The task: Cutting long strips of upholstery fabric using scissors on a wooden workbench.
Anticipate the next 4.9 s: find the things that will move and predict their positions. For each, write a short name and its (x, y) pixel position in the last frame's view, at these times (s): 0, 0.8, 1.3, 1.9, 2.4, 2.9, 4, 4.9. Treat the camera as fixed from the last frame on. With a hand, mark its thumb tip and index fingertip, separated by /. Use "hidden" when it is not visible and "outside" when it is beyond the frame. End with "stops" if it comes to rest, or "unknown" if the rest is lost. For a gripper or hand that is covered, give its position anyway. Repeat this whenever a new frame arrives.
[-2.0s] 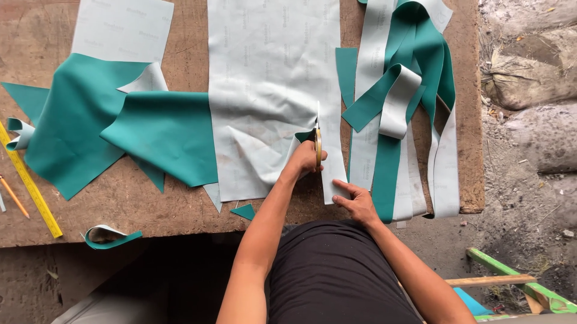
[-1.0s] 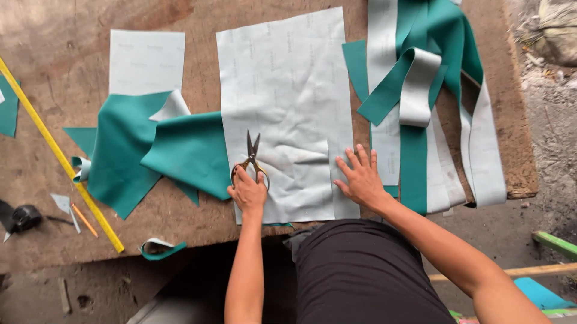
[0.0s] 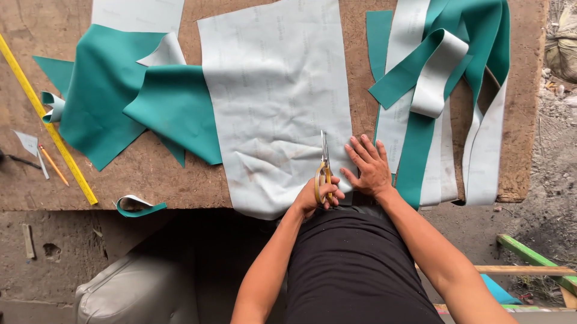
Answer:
gold-handled scissors: (325, 169) (327, 152) (327, 141) (328, 131) (328, 124) (328, 114) (326, 99) (327, 81)
left hand: (336, 187)/(338, 182) (341, 173)/(338, 166) (339, 162)/(336, 156) (340, 152)/(339, 147) (340, 143)/(339, 139) (340, 132)/(340, 131) (337, 118)/(337, 114) (338, 99)/(337, 97)
right hand: (340, 169)/(345, 145) (338, 174)/(346, 147) (342, 173)/(346, 147) (341, 174)/(347, 148) (341, 175)/(347, 148) (340, 174)/(347, 148) (341, 173)/(347, 147) (322, 149)/(323, 132)

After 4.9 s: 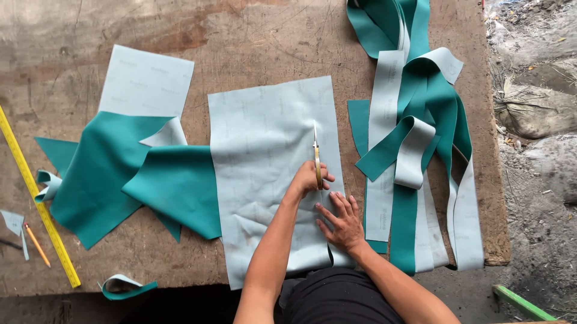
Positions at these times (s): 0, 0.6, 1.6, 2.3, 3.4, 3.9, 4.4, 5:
gold-handled scissors: (316, 157) (313, 145) (314, 123) (311, 111) (289, 113) (207, 235) (212, 229) (212, 230)
pale grey fabric strip: hidden hidden hidden hidden (326, 161) (330, 175) (359, 172) (354, 184)
left hand: (328, 174)/(326, 169) (326, 159)/(323, 157) (326, 139)/(327, 144) (319, 128)/(319, 132) (303, 126)/(299, 128) (222, 236)/(213, 243) (224, 235)/(216, 238) (226, 237)/(217, 240)
right hand: (316, 220)/(316, 205) (315, 220)/(315, 205) (317, 220)/(317, 205) (317, 218)/(317, 204) (316, 216)/(321, 196) (319, 195)/(317, 176) (342, 161)/(351, 137) (295, 242)/(298, 215)

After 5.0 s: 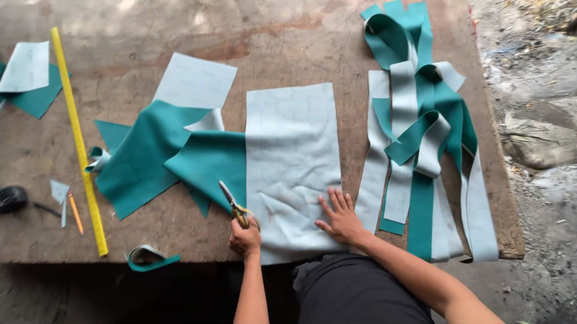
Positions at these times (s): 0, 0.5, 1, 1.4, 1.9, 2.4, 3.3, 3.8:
gold-handled scissors: (237, 208) (240, 205) (280, 247) (298, 237) (317, 253) (336, 250) (345, 245) (342, 245)
large pale grey fabric sheet: (294, 171) (295, 163) (294, 153) (291, 140) (293, 140) (297, 162) (299, 172) (299, 173)
left hand: (249, 216)/(240, 218) (251, 216)/(246, 218) (293, 256)/(286, 261) (306, 257)/(299, 254) (321, 277)/(320, 270) (348, 271)/(344, 259) (355, 261)/(349, 252) (353, 261)/(347, 252)
right hand: (314, 223)/(318, 197) (314, 201)/(324, 194) (297, 159)/(302, 136) (335, 170)/(342, 153) (341, 211)/(353, 187) (348, 217)/(356, 219) (343, 219)/(351, 201) (339, 221)/(346, 212)

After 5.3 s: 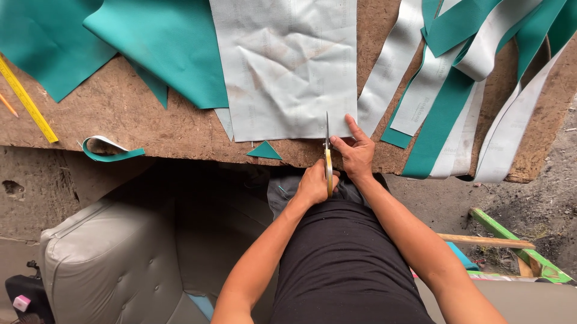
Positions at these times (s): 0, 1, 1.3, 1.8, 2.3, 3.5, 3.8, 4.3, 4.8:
gold-handled scissors: (328, 156) (328, 146) (329, 144) (328, 137) (329, 132) (331, 116) (332, 114) (332, 99) (332, 91)
large pale grey fabric sheet: (288, 59) (289, 45) (290, 43) (289, 41) (292, 36) (292, 19) (292, 18) (298, 20) (298, 22)
left hand: (333, 178)/(332, 170) (336, 172)/(331, 167) (338, 171)/(334, 167) (336, 163)/(330, 158) (338, 158)/(332, 156) (341, 140)/(330, 141) (342, 137)/(332, 138) (344, 125)/(332, 128) (343, 116)/(335, 123)
right hand: (333, 137)/(352, 114) (338, 140)/(344, 126) (336, 141)/(343, 128) (336, 146)/(342, 135) (338, 148)/(342, 136) (344, 149)/(341, 139) (345, 150)/(342, 139) (348, 152)/(343, 141) (350, 152)/(346, 142)

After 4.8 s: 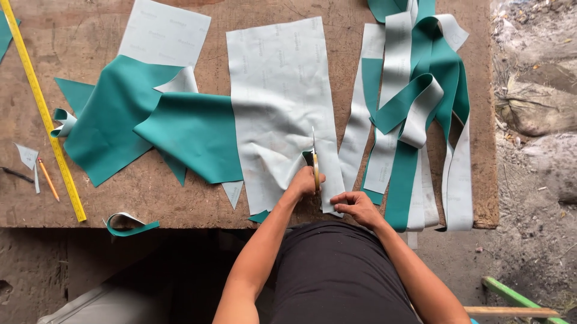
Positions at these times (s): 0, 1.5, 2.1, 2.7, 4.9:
gold-handled scissors: (315, 162) (318, 150) (318, 142) (307, 204) (211, 193)
large pale grey fabric sheet: (283, 117) (283, 116) (285, 116) (287, 141) (287, 141)
left hand: (325, 180)/(320, 186) (324, 168)/(320, 173) (323, 158)/(320, 165) (309, 214)/(304, 205) (244, 185)/(226, 187)
right hand: (334, 208)/(330, 199) (338, 209)/(333, 200) (339, 213)/(334, 205) (347, 203)/(349, 179) (385, 149)/(397, 142)

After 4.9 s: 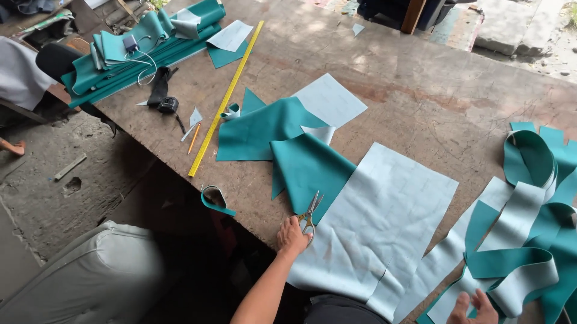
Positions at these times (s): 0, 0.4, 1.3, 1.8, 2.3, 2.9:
gold-handled scissors: (308, 216) (306, 233) (306, 233) (306, 233) (323, 220) (326, 218)
large pale grey fabric sheet: (371, 229) (371, 229) (371, 229) (371, 229) (371, 229) (384, 225)
left hand: (312, 232)/(297, 223) (347, 244)/(340, 235) (188, 134)/(183, 126) unknown
right hand: (465, 289)/(480, 292) (431, 302)/(433, 283) (545, 272)/(556, 246) unknown

